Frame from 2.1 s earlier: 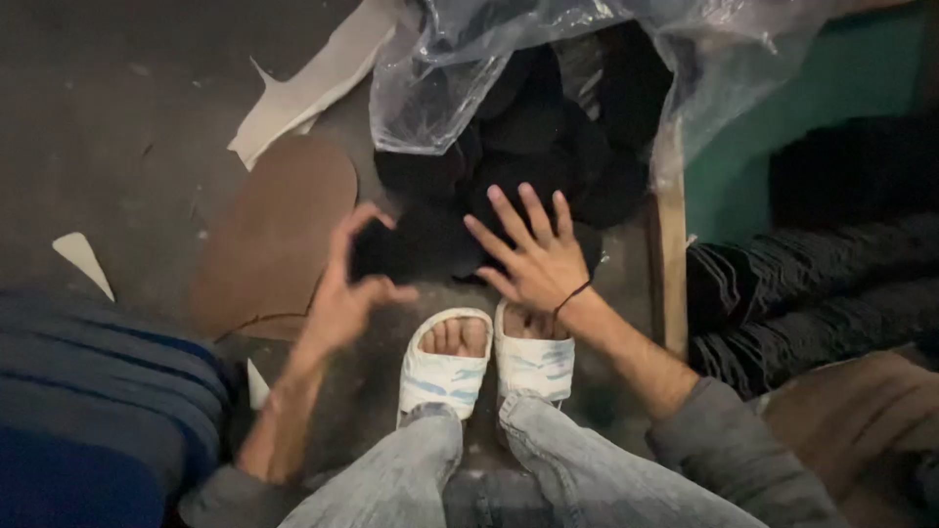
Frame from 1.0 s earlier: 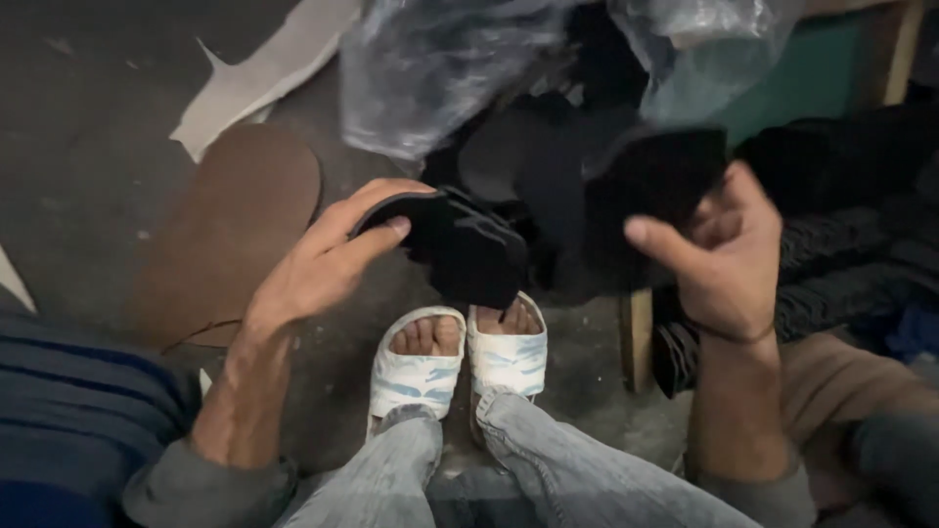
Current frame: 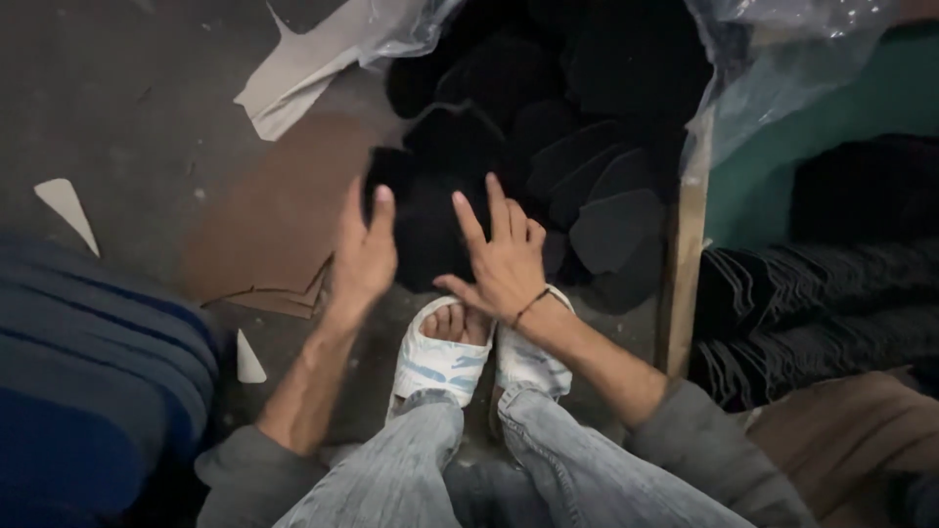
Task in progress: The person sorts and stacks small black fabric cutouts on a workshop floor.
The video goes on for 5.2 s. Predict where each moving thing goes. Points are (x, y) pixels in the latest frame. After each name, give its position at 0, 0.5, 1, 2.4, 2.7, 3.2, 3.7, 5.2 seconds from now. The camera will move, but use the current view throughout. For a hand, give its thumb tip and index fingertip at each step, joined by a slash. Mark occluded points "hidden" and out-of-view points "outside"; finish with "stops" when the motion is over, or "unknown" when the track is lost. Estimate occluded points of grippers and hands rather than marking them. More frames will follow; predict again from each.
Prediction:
stack of black fabric cutouts: (408, 220) (375, 191) (522, 283) (497, 311) (499, 292) (478, 291) (484, 308) (473, 286)
black fabric cutout: hidden hidden hidden hidden (612, 241) (603, 246) (548, 303) hidden
left hand: (377, 192)/(367, 172) (370, 205)/(383, 190) (489, 256)/(523, 260) (460, 263)/(547, 244) (464, 266)/(528, 221) (440, 266)/(513, 226) (449, 239)/(528, 237) (422, 276)/(502, 220)
right hand: (439, 281)/(458, 196) (579, 252)/(596, 227) (567, 288)/(566, 263) (646, 225)/(671, 188) (562, 309)/(567, 283) (586, 267)/(615, 220) (595, 341)/(586, 330) (610, 306)/(622, 296)

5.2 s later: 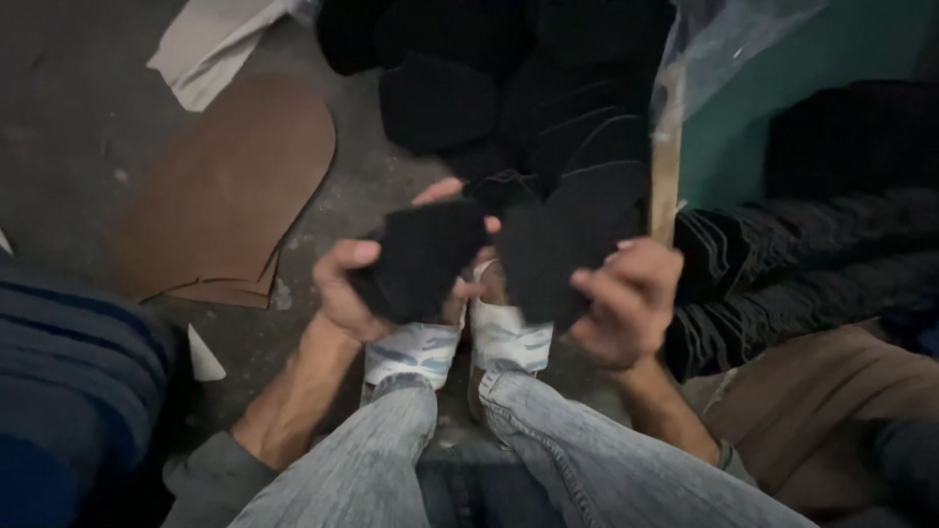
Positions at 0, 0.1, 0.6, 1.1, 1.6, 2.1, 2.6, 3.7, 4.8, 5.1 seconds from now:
stack of black fabric cutouts: (423, 261) (424, 276) (463, 283) (383, 241) (410, 265) (413, 290) (455, 305) (424, 282) (444, 312) (443, 312)
black fabric cutout: (555, 261) (514, 274) hidden hidden hidden hidden hidden hidden hidden hidden
black fabric cutout: hidden hidden (498, 204) (501, 223) (523, 253) (492, 285) (483, 299) hidden hidden hidden
black fabric cutout: hidden hidden hidden hidden hidden hidden (479, 201) (543, 225) (458, 309) (455, 309)
left hand: (360, 252)/(454, 187) (389, 256)/(480, 195) (408, 258)/(503, 225) (325, 231)/(415, 158) (361, 241)/(461, 193) (382, 263)/(490, 212) (410, 268)/(515, 242) (360, 268)/(470, 225) (406, 283)/(476, 281) (401, 276)/(471, 267)
right hand: (573, 275)/(584, 264) (549, 294)/(546, 290) (485, 320)/(511, 230) (515, 251)/(543, 211) (571, 271)/(566, 231) (540, 303)/(527, 287) (527, 307)/(523, 263) (576, 217)/(581, 203) (463, 355)/(443, 358) (491, 350)/(473, 336)

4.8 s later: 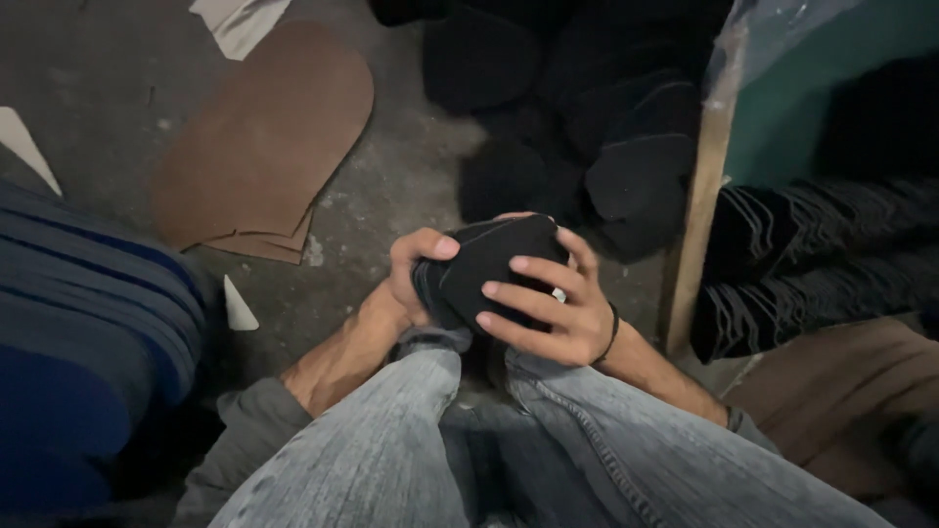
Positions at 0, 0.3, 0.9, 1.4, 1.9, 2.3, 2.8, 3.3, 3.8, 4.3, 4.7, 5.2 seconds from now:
stack of black fabric cutouts: (481, 273) (479, 273) (456, 267) (421, 255) (424, 248) (467, 258) (479, 272) (447, 269) (484, 282) (489, 280) (472, 288) (484, 283)
black fabric cutout: (502, 268) (499, 268) (578, 210) hidden hidden hidden hidden hidden hidden hidden hidden hidden
black fabric cutout: hidden hidden (494, 167) (494, 167) (534, 226) (498, 241) (499, 265) (528, 266) hidden hidden hidden hidden
black fabric cutout: hidden hidden hidden hidden hidden hidden (642, 176) (642, 176) (642, 176) (571, 180) (501, 263) hidden
left hand: (442, 242)/(512, 244) (438, 235)/(507, 229) (419, 232)/(523, 207) (365, 243)/(454, 193) (386, 235)/(457, 183) (432, 262)/(498, 183) (438, 243)/(529, 211) (411, 226)/(508, 199) (452, 263)/(522, 216) (466, 270)/(522, 217) (459, 255)/(515, 217) (450, 262)/(505, 248)
right hand: (500, 316)/(481, 318) (528, 313)/(511, 298) (634, 234)/(622, 208) (541, 225)/(553, 197) (560, 267)/(563, 264) (516, 298)/(509, 272) (577, 243)/(586, 210) (596, 288)/(586, 275) (551, 265)/(562, 231) (602, 223)/(591, 172) (509, 300)/(482, 277) (493, 340)/(523, 217)

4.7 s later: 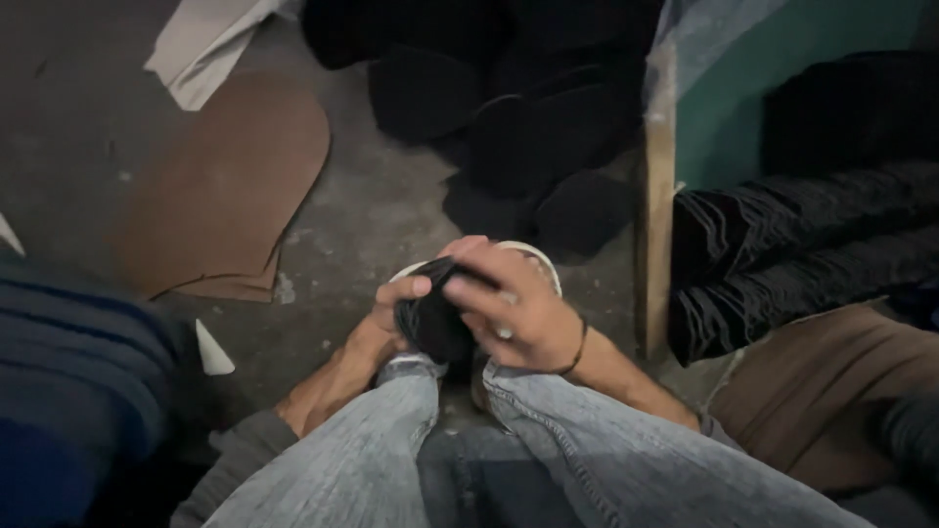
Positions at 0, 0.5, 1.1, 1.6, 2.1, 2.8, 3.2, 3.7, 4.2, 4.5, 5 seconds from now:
black fabric cutout: (584, 213) (584, 213) (581, 245) (540, 219) (539, 221) (538, 260) (453, 297) hidden hidden hidden hidden
black fabric cutout: hidden hidden hidden hidden hidden hidden (526, 221) (526, 221) (523, 223) (515, 228) (588, 202)
left hand: (421, 282)/(477, 242) (417, 290)/(474, 272) (419, 288)/(485, 247) (417, 286)/(483, 247) (402, 286)/(484, 251) (407, 285)/(484, 239) (406, 282)/(481, 241) (415, 295)/(479, 262) (411, 282)/(486, 245) (409, 283)/(488, 244) (410, 278)/(484, 237)
right hand: (474, 322)/(442, 301) (461, 362)/(479, 241) (570, 259)/(607, 224) (538, 251)/(563, 192) (539, 260)/(551, 212) (589, 255)/(563, 240) (493, 347)/(478, 325) (487, 358)/(462, 282) (521, 275)/(521, 220) (532, 275)/(519, 230) (633, 206)/(634, 190)

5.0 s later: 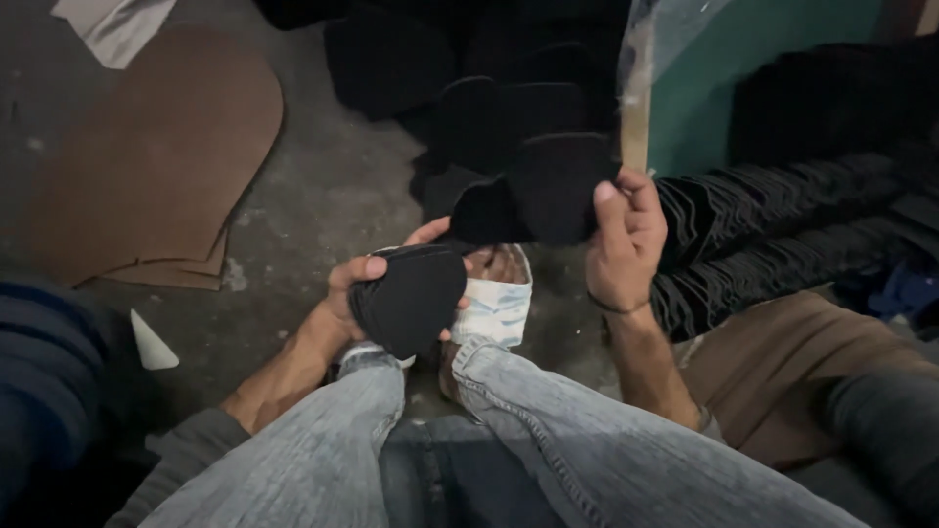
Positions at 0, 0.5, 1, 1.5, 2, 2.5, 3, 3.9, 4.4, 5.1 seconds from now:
black fabric cutout: (562, 186) (499, 256) (431, 323) hidden hidden hidden hidden hidden hidden hidden
black fabric cutout: hidden (429, 177) (429, 177) (504, 278) (463, 277) (425, 302) hidden hidden hidden hidden
black fabric cutout: hidden hidden hidden (458, 200) (458, 200) (458, 200) (508, 191) (431, 284) (419, 311) hidden
black fabric cutout: hidden hidden hidden hidden hidden (461, 125) (461, 125) (461, 125) (461, 125) (474, 161)
left hand: (375, 264)/(454, 221) (363, 255)/(451, 232) (360, 257)/(456, 260) (352, 244)/(458, 252) (358, 242)/(438, 256) (354, 239)/(454, 241) (350, 237)/(456, 246) (358, 233)/(421, 261) (371, 237)/(432, 264) (352, 241)/(461, 258)
right hand: (606, 191)/(608, 175) (541, 242)/(536, 206) (454, 201)/(484, 144) (536, 278)/(544, 264) (497, 271)/(509, 227) (453, 306)/(459, 258) (546, 226)/(547, 201) (480, 334)/(472, 318) (444, 354)/(417, 279) (521, 195)/(501, 164)

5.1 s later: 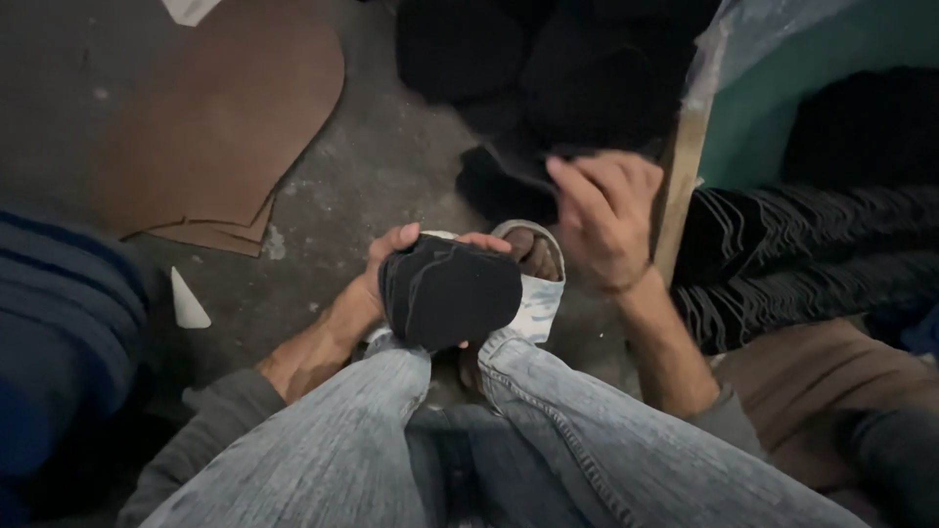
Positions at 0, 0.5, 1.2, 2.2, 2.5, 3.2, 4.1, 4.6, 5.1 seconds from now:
black fabric cutout: (536, 154) (592, 255) (471, 298) hidden hidden hidden hidden hidden hidden
black fabric cutout: hidden (593, 158) (593, 158) (551, 263) (517, 275) (479, 293) hidden hidden hidden
black fabric cutout: hidden hidden hidden (596, 98) (596, 98) (596, 98) (625, 198) (538, 319) (479, 307)
left hand: (407, 222)/(508, 250) (406, 217)/(504, 238) (404, 213)/(501, 230) (405, 216)/(504, 231) (408, 214)/(488, 229) (406, 206)/(504, 230) (400, 205)/(501, 229) (401, 204)/(503, 225) (403, 208)/(503, 234)
right hand: (575, 193)/(561, 160) (617, 312)/(621, 255) (521, 284)/(539, 192) (592, 279)/(591, 235) (575, 286)/(556, 242) (510, 355)/(522, 282) (644, 225)/(669, 182) (591, 334)/(595, 310) (514, 322)/(520, 265)

